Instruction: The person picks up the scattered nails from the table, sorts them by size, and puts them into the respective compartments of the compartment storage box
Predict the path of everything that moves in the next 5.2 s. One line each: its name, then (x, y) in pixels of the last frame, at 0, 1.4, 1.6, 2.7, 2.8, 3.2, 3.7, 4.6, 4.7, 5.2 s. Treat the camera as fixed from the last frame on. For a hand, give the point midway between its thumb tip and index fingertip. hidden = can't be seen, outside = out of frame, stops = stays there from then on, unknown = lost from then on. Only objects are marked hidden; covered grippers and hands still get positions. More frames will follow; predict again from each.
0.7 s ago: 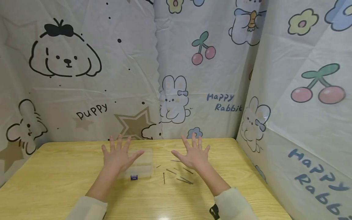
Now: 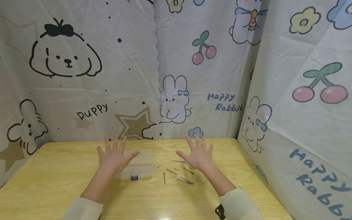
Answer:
long gray nail: (189, 170) (189, 170) (189, 170) (187, 170) (187, 170) (187, 170) (186, 169) (180, 167) (179, 167) (173, 166)
left hand: (133, 143) (120, 156) (120, 157) (124, 166) stops
right hand: (181, 142) (192, 162) (192, 164) (191, 172) (190, 172) (192, 172) (190, 169) (184, 168) (184, 168) (177, 166)

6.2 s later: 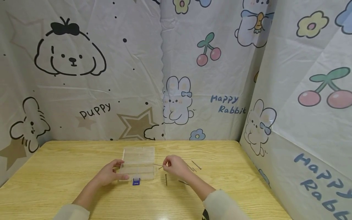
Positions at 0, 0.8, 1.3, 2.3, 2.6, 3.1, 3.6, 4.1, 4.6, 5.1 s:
long gray nail: (158, 165) (138, 168) (132, 167) (128, 166) (128, 166) (132, 170) stops
right hand: (164, 165) (145, 167) (139, 166) (135, 166) (135, 165) (135, 165) (141, 166) (155, 167) (166, 172) (166, 174)

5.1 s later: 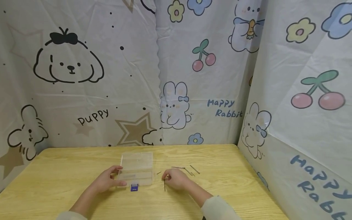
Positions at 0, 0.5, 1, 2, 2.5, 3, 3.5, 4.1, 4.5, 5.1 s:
long gray nail: (164, 186) (161, 186) (162, 185) (156, 173) (144, 172) (135, 171) (129, 172) (126, 173) (127, 173) (130, 173)
right hand: (164, 179) (166, 181) (168, 180) (161, 171) (151, 171) (142, 170) (136, 171) (134, 171) stops

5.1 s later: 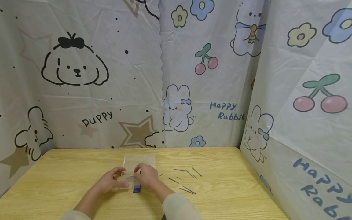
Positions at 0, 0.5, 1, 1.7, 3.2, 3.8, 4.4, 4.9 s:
long gray nail: (174, 180) (174, 180) (174, 180) (174, 180) (173, 180) (170, 176) (161, 174) (152, 174)
right hand: (136, 171) (142, 168) (157, 166) (178, 169) (178, 181) (175, 177) (167, 175) (159, 174)

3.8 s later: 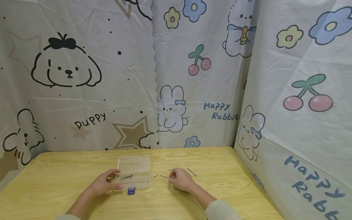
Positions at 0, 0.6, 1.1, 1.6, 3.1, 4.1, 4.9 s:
long gray nail: (164, 177) (155, 175) (146, 175) (140, 174) (126, 175) stops
right hand: (170, 177) (162, 175) (153, 175) (147, 175) (133, 176) (132, 176) (133, 173)

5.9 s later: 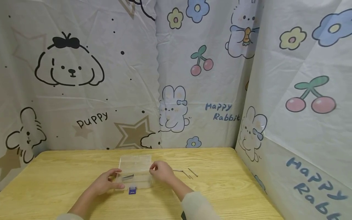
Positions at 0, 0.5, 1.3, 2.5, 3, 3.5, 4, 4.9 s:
medium gray nail: (186, 175) (186, 175) (186, 175) (187, 174) (187, 174) (185, 174) (183, 177) (170, 171)
right hand: (151, 169) (166, 169) (185, 175) (191, 176) (190, 176) (187, 174) (186, 175) (173, 171)

